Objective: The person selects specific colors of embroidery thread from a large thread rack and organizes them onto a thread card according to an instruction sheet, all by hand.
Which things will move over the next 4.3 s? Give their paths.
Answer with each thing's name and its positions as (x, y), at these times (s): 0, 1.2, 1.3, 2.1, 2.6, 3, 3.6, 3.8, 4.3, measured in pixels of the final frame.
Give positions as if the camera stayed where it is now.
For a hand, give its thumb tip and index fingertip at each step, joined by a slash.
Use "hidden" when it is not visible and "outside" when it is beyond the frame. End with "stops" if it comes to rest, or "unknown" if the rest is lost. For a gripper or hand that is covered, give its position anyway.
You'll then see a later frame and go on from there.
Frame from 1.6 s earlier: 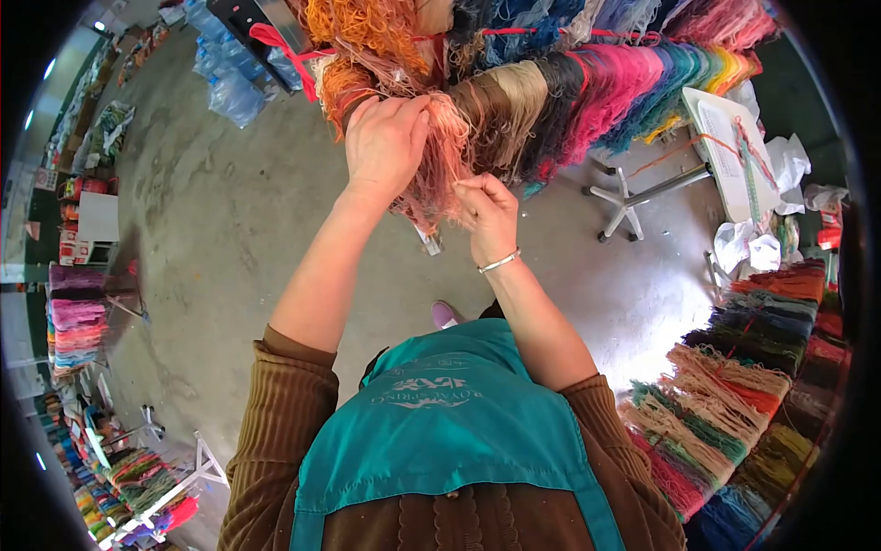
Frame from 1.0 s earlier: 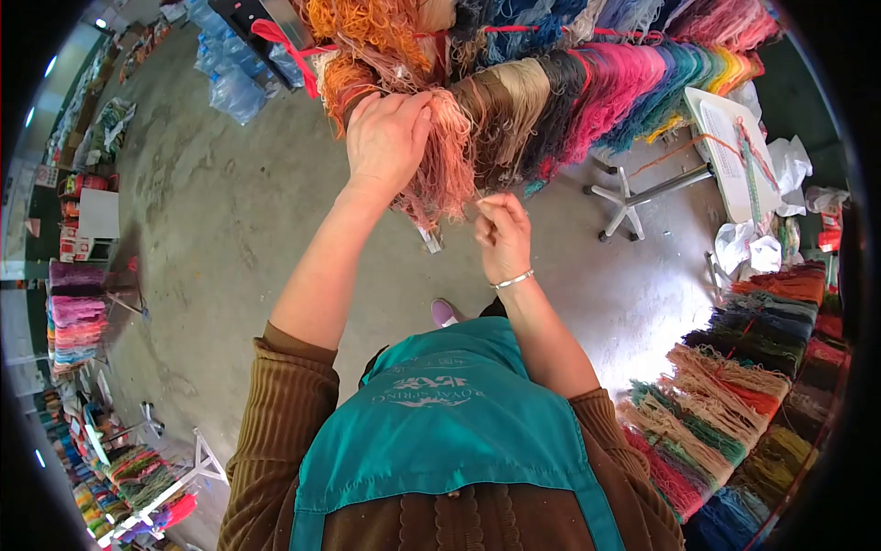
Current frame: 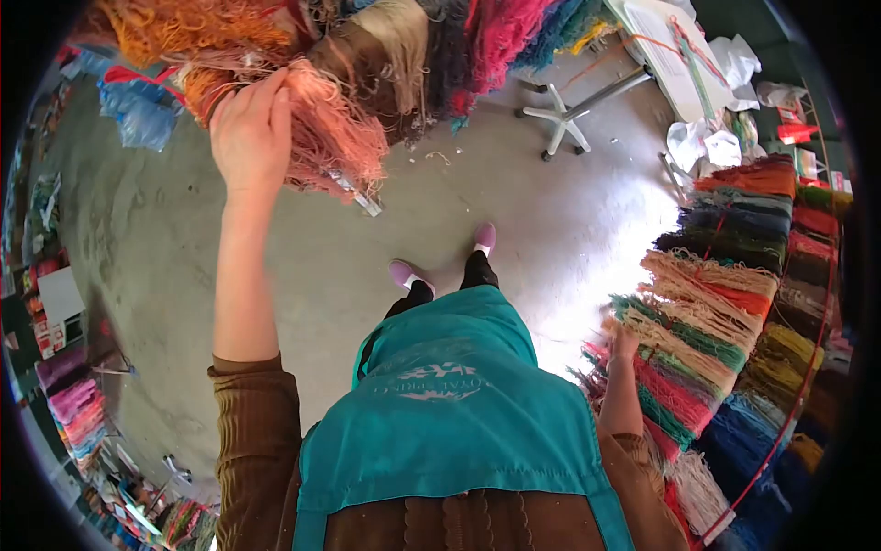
dusty pink thread strand: (603, 320) (735, 207) (737, 187) (738, 132) (736, 105) (710, 79) (694, 67) stops
left hand: (283, 91)/(283, 71) (769, 191)/(761, 195) (797, 176)/(789, 180) (761, 163)/(760, 159) (738, 99)/(734, 94) (710, 78)/(702, 71) (699, 70)/(688, 68) (695, 69)/(688, 67) (689, 65)/(685, 66)
right hand: (619, 325)/(615, 326) (701, 221)/(700, 222) (677, 212)/(674, 213) (766, 166)/(763, 144) (733, 107)/(733, 95) (715, 83)/(713, 80) (696, 69)/(695, 69) stops

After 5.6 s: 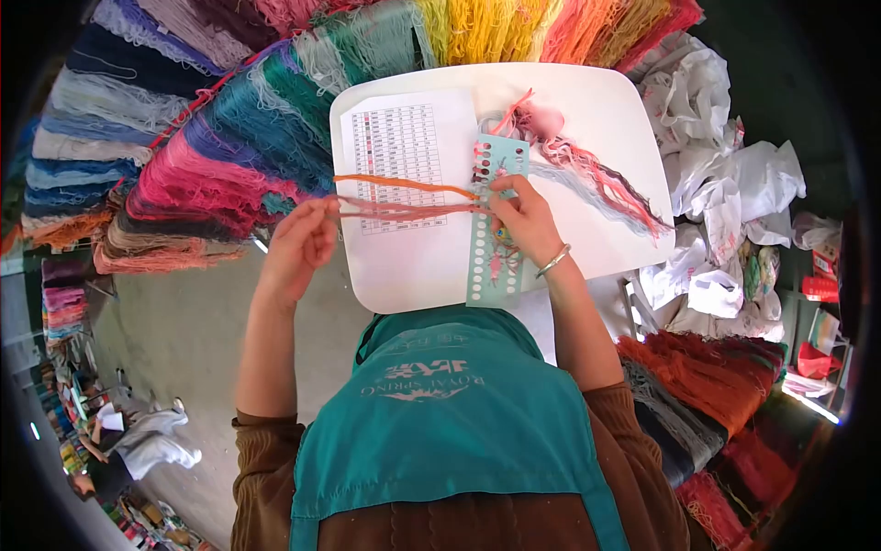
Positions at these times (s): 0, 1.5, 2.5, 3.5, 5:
dusty pink thread strand: (410, 211) (382, 206) (579, 233) (539, 207) (592, 216)
left hand: (317, 210)/(332, 204) (474, 207)/(463, 204) (452, 201)/(452, 202) (460, 194)/(463, 199) (449, 195)/(444, 184)
right hand: (492, 202)/(494, 194) (506, 210)/(500, 194) (672, 236)/(683, 225) (566, 205)/(561, 197) (688, 216)/(682, 226)

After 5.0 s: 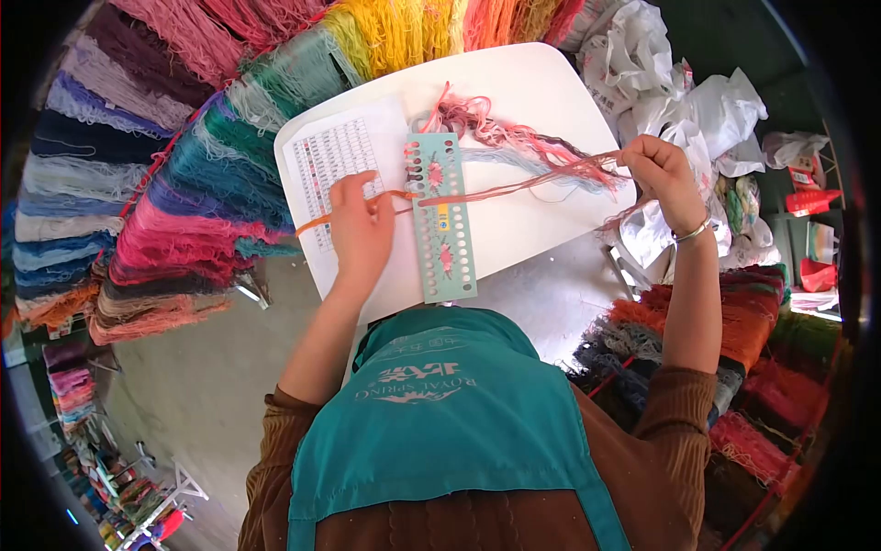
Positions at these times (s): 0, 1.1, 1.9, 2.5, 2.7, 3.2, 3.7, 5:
dusty pink thread strand: (530, 183) (589, 4) (469, 37) (459, 33) (498, 41) (536, 184) (533, 272) (422, 202)
left hand: (389, 199)/(382, 190) (482, 149)/(478, 136) (415, 167)/(417, 181) (432, 173)/(444, 172) (416, 165)/(425, 169) (398, 191)/(409, 202) (510, 237)/(501, 235) (404, 217)/(413, 208)

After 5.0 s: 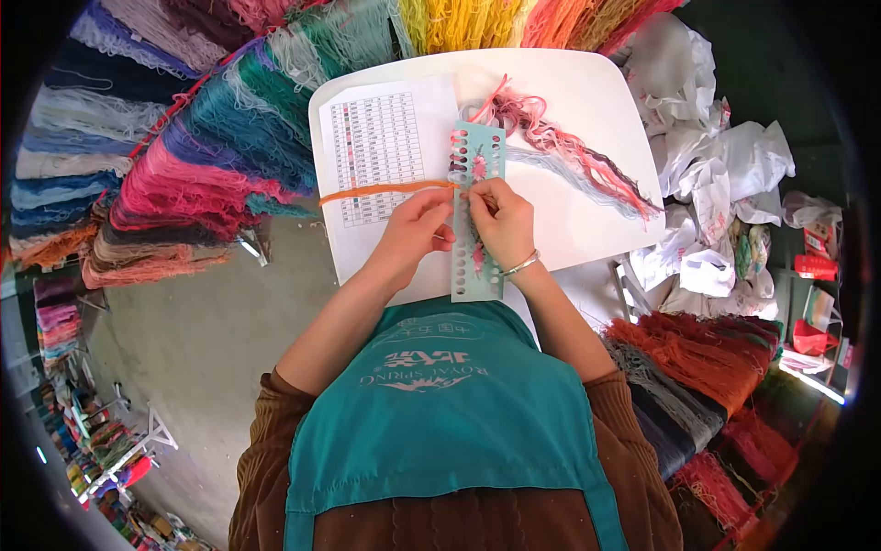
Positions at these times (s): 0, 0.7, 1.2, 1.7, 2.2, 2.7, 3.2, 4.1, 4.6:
dusty pink thread strand: (464, 194) (451, 191) (452, 189) (424, 192) (306, 211) (344, 212) (351, 212) (350, 218) (350, 224)
orange thread strand: (385, 189) (385, 189) (385, 189) (385, 189) (385, 189) (385, 189) (353, 199) (355, 213) (353, 220)
left hand: (444, 207)/(452, 198) (433, 192)/(435, 196) (457, 197)/(459, 216) (384, 178)/(386, 190) (168, 231)/(171, 229) (426, 195)/(426, 186) (446, 190)/(439, 193) (460, 189)/(462, 195) (460, 199)/(459, 201)
right hand: (474, 197)/(476, 195) (465, 197)/(471, 192) (456, 191)/(469, 189) (467, 193)/(473, 181) (476, 199)/(478, 178) (478, 198)/(477, 182) (478, 199)/(477, 186) (499, 210)/(488, 199) (498, 217)/(483, 201)

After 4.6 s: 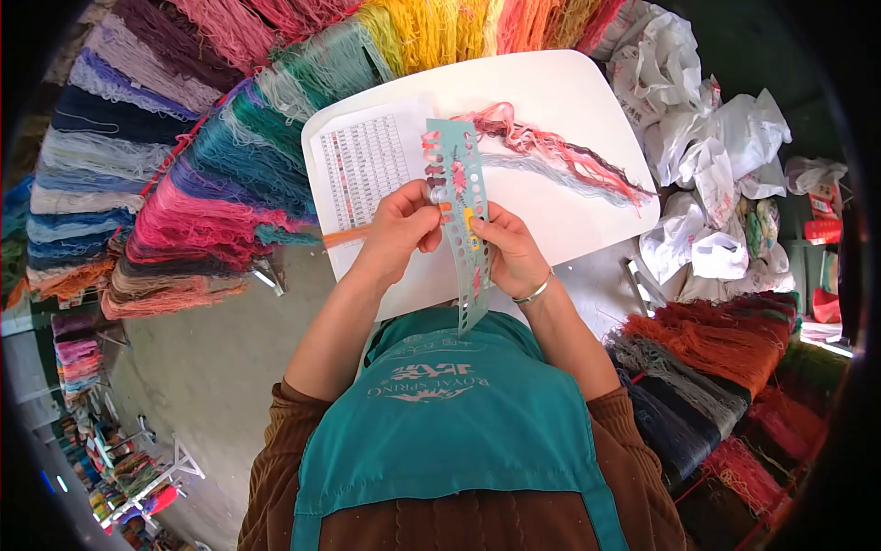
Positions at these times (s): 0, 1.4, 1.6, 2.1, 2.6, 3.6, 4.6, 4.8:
dusty pink thread strand: (344, 241) (412, 231) (436, 215) (434, 217) (468, 113) (463, 174) stops
teal thread card with holes: (464, 218) (470, 217) (490, 214) (481, 211) (680, 138) (510, 189) (503, 193) (503, 193)
orange thread strand: (344, 236) (415, 198) (441, 222) (434, 211) (457, 109) (453, 92) stops
left hand: (439, 206)/(438, 208) (399, 199)/(396, 199) (413, 222)/(411, 223) (413, 221)/(418, 237) (258, 168)/(268, 179) (349, 240)/(347, 220) (359, 245)/(354, 216) unknown
right hand: (479, 219)/(463, 206) (484, 213)/(478, 206) (496, 206)/(489, 198) (496, 209)/(491, 201) (692, 144)/(682, 129) (518, 189)/(519, 182) (511, 193)/(515, 186) (512, 193)/(516, 186)

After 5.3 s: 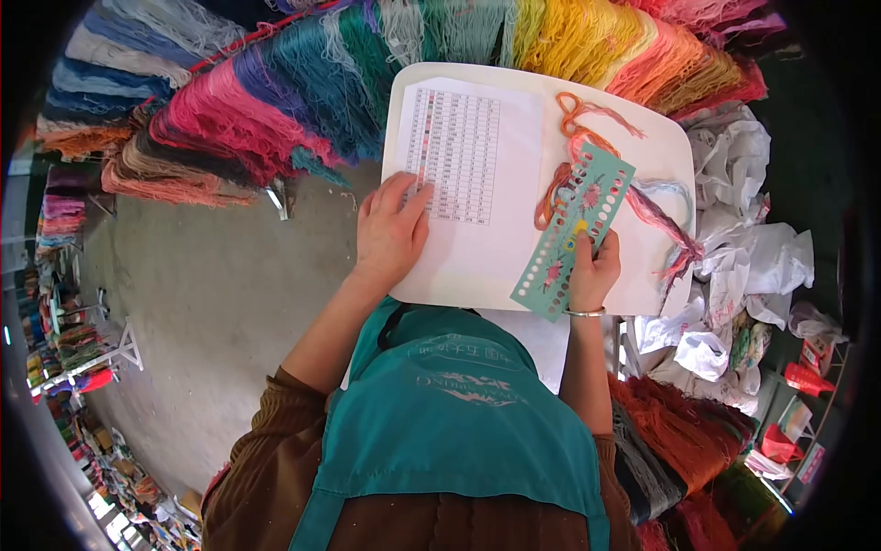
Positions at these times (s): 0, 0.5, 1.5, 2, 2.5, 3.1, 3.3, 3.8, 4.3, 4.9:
teal thread card with holes: (574, 230) (577, 229) (578, 231) (577, 231) (576, 234) (578, 229) (576, 230) (565, 240) (525, 230) (287, 228)
left hand: (419, 218)/(429, 189) (420, 218)/(429, 189) (421, 217)/(431, 183) (421, 219)/(429, 189) (422, 219)/(432, 190) (422, 218)/(431, 189) (420, 218)/(430, 189) (415, 224)/(419, 191) (224, 201)/(215, 182) (136, 156)/(127, 141)
right hand: (583, 233)/(587, 229) (584, 234)/(588, 228) (587, 233)/(595, 220) (587, 233)/(594, 221) (585, 234)/(596, 219) (594, 236)/(612, 217) (593, 238)/(612, 220) (591, 238)/(603, 220) (557, 219)/(569, 201) (233, 228)/(225, 210)

